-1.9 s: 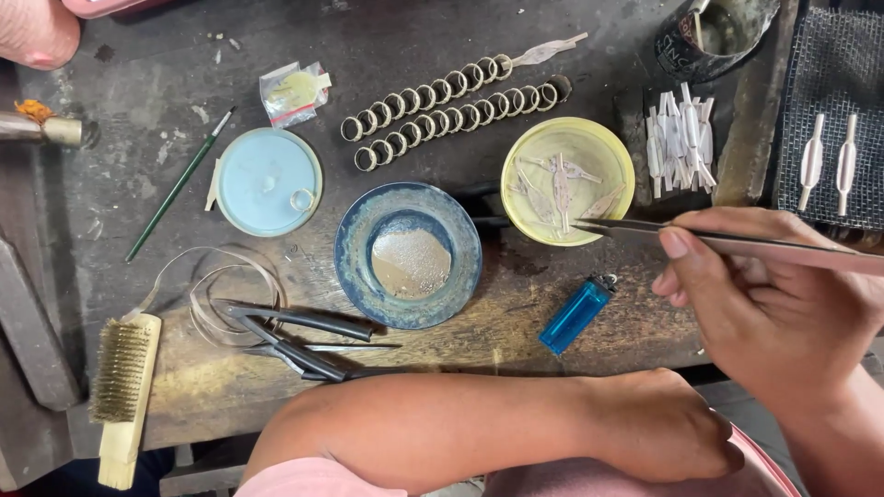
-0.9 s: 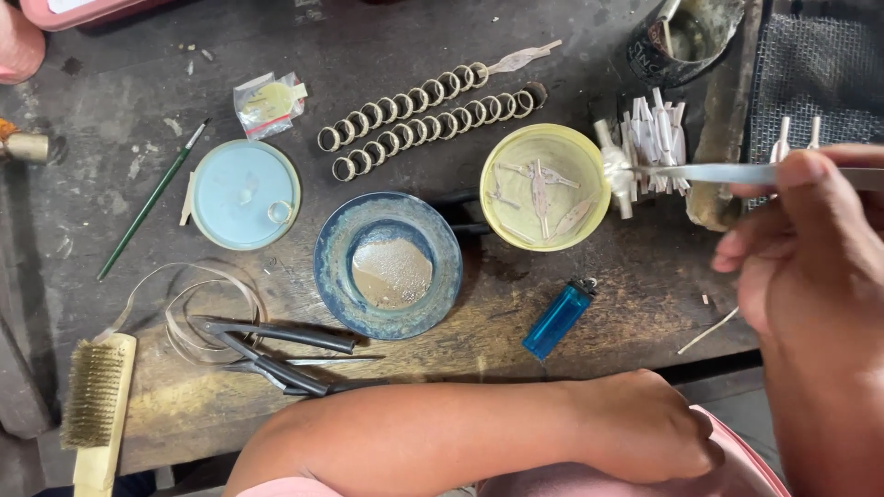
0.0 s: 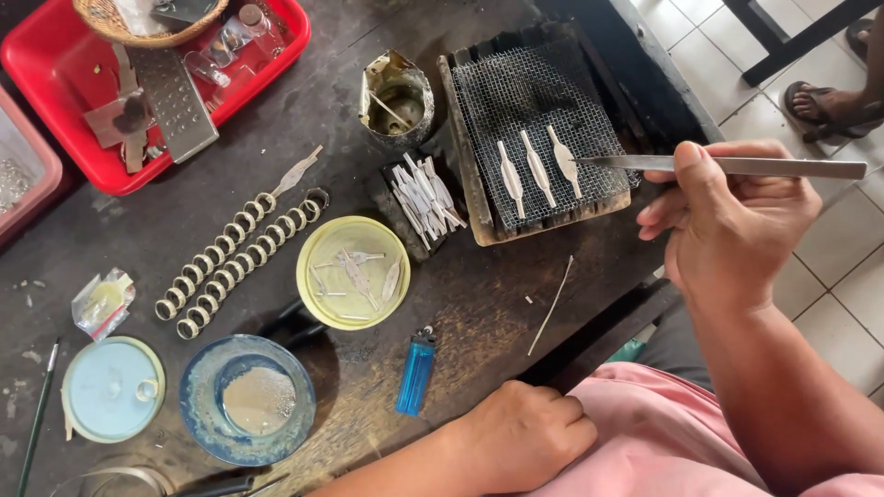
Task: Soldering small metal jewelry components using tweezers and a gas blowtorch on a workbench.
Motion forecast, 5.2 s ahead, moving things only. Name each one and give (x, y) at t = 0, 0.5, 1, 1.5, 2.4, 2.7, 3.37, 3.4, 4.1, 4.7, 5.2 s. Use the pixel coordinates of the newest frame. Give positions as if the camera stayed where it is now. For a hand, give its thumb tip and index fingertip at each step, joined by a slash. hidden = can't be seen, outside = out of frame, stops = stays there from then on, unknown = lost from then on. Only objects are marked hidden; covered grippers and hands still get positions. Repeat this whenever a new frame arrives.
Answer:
steel tweezers: (721, 166) (702, 231) (677, 216) (431, 332) (453, 316) (539, 239) (724, 227) (724, 229) (740, 203) (725, 80) (705, 85)
tiny silver strip: hidden hidden hidden hidden (380, 271) (468, 199) (583, 153) (583, 153) (578, 163) stops
left hand: (569, 430)/(559, 441) (567, 431)/(559, 438) (582, 443)/(579, 439) (576, 434)/(575, 444) (579, 450)/(576, 449) (578, 444)/(574, 439) (572, 448)/(567, 443) (572, 449)/(565, 442) (578, 434)/(571, 438) (563, 391)/(558, 403) (479, 372)/(476, 367)
right hand: (688, 145)/(696, 166) (665, 206)/(686, 208) (703, 231)/(695, 218) (388, 335)/(392, 326) (399, 305)/(416, 293) (543, 236)/(542, 243) (667, 186)/(679, 194) (666, 188)/(682, 191) (708, 189)/(721, 191) (720, 90)/(695, 82) (697, 92)/(684, 81)

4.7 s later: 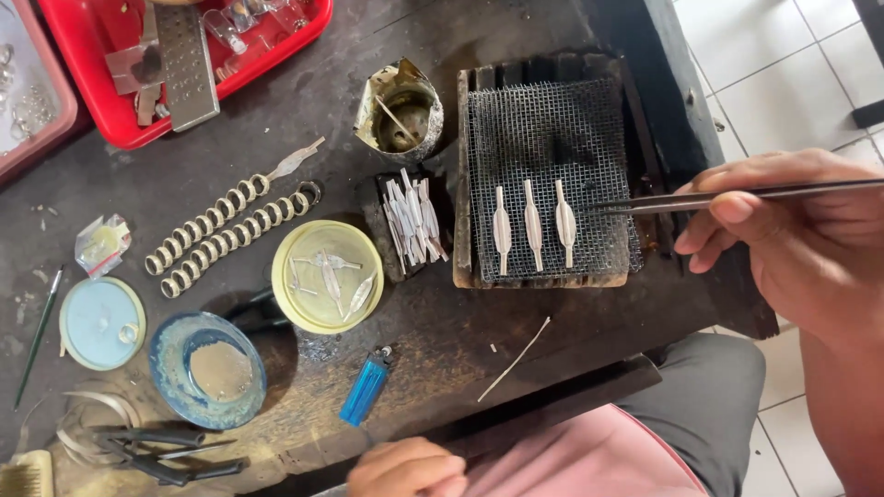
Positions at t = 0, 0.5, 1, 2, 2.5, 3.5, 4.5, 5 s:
steel tweezers: (739, 196) (722, 188) (723, 193) (722, 224) (722, 223) (709, 205) (713, 226) (704, 229)
left hand: (473, 460)/(465, 470) (403, 413)/(407, 402) (402, 413)/(407, 400) (411, 415)/(409, 400) stops
right hand: (728, 207)/(708, 184) (709, 194)/(701, 174) (714, 198)/(691, 185) (716, 213)/(699, 240) (710, 216)/(694, 242) (716, 208)/(714, 183) (717, 215)/(699, 238) (707, 219)/(696, 255)

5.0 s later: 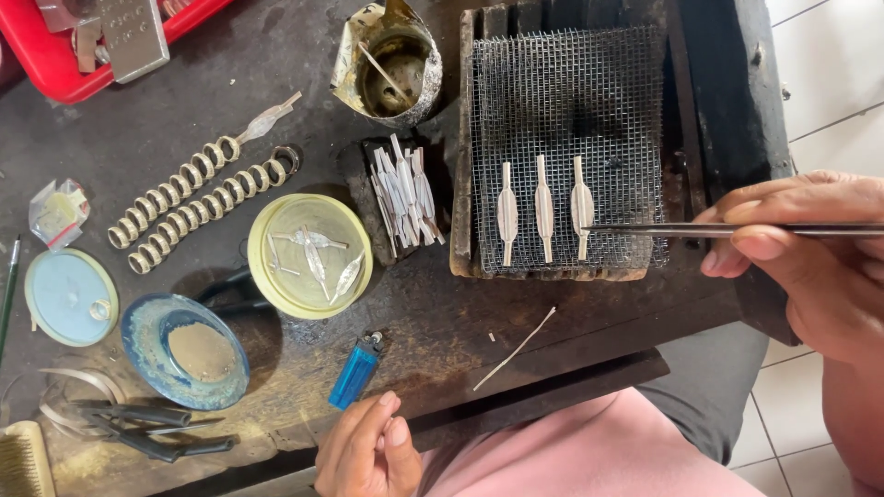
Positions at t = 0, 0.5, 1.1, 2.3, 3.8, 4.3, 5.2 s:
steel tweezers: (739, 231) (739, 231) (747, 210) (740, 224) (756, 216) (800, 201) (821, 224)
left hand: (394, 421)/(390, 397) (392, 419)/(390, 398) (391, 417)/(390, 396) (392, 419)/(389, 398) (393, 419)/(388, 397) (391, 431)/(392, 407) (390, 443)/(391, 424)
right hand: (746, 222)/(724, 259) (748, 219)/(725, 259) (761, 205)/(740, 214) (772, 226)/(759, 205) (786, 212)/(770, 184) (791, 196)/(794, 173) (745, 218)/(739, 209)

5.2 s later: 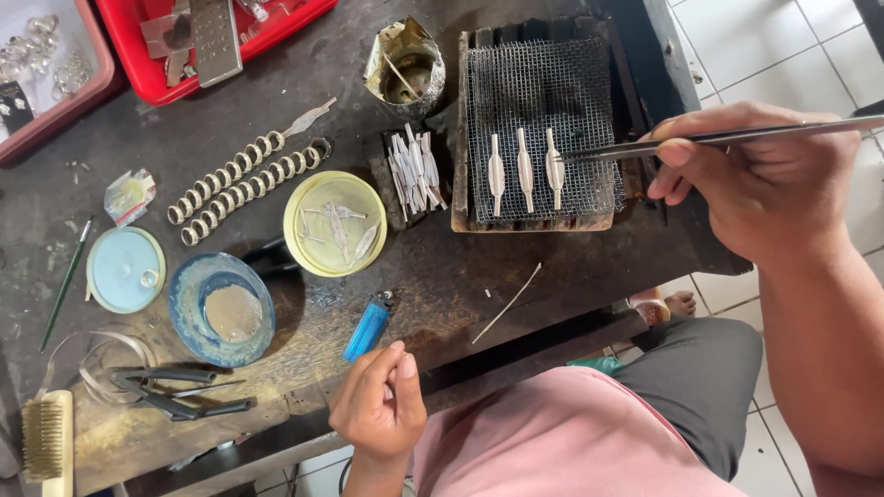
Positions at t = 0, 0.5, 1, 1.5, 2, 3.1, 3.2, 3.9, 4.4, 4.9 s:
steel tweezers: (721, 139) (699, 133) (693, 143) (694, 151) (691, 147) (728, 141) (721, 164) (545, 276) (549, 289) (549, 289)
left hand: (402, 358)/(402, 350) (397, 349)/(400, 339) (401, 389)/(397, 371) (401, 397)/(395, 375) (403, 400)/(397, 376) (393, 373)/(399, 363) (390, 379)/(394, 363) (379, 389)/(384, 374) (383, 389)/(389, 372) (387, 381)/(391, 370)
right hand: (669, 141)/(667, 140) (716, 130)/(703, 115) (681, 142)/(671, 149) (693, 150)/(679, 152) (691, 150)/(679, 147) (692, 139)/(705, 127) (701, 176)/(723, 163) (566, 287)/(535, 251) (641, 413)/(640, 416) (618, 293)/(630, 297)

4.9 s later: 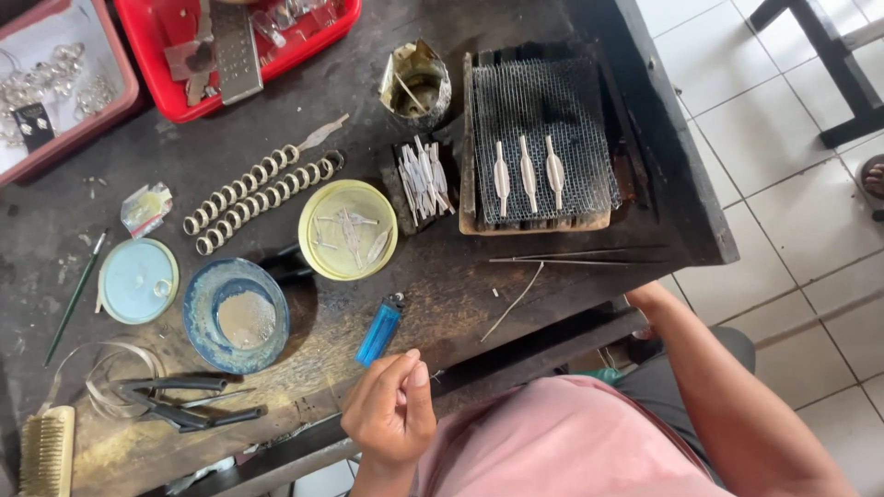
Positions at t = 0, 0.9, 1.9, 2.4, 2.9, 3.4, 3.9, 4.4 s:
blue lighter: (380, 331) (380, 331) (388, 322) (536, 351) (567, 293) (581, 294) (589, 292) (586, 313)
brass gas blowtorch with curved black neck: hidden (662, 285) (830, 446) (839, 427) (708, 357) (688, 352) (685, 351) (690, 357)
left hand: (416, 366)/(418, 357) (413, 376)/(413, 368) (396, 342)/(381, 312) (545, 387)/(543, 361) (539, 257)/(615, 300) (578, 278)/(630, 311) (549, 241)/(646, 316) (546, 265)/(642, 333)
right hand: (621, 296)/(632, 299) (634, 315)/(632, 294) (736, 421)/(746, 428) (747, 437)/(776, 414) (691, 427)/(695, 409) (680, 431)/(688, 410) (682, 432)/(686, 414) (681, 433)/(689, 421)

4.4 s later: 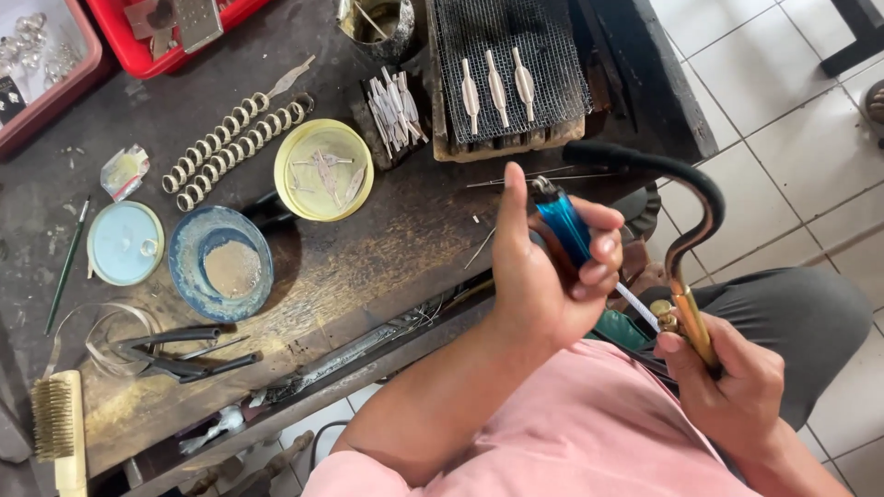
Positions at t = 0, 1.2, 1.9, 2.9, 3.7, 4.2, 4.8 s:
blue lighter: (562, 224) (632, 286) (548, 213) (543, 203) (545, 206) (557, 215) (589, 226)
brass gas blowtorch with curved black neck: (674, 265) (693, 229) (675, 254) (649, 269) (651, 275) (683, 268) (687, 254)
left hand: (512, 168)/(610, 220) (671, 302)/(686, 269) (512, 166)/(588, 196) (486, 141)/(587, 204) (521, 171)/(572, 197) (500, 158)/(607, 214) (559, 176)/(635, 223)
right hand: (668, 340)/(676, 328) (661, 326)/(676, 316) (670, 327)/(680, 307) (650, 337)/(661, 312) (654, 332)/(664, 307) (670, 335)/(664, 337) (671, 333)/(659, 324)

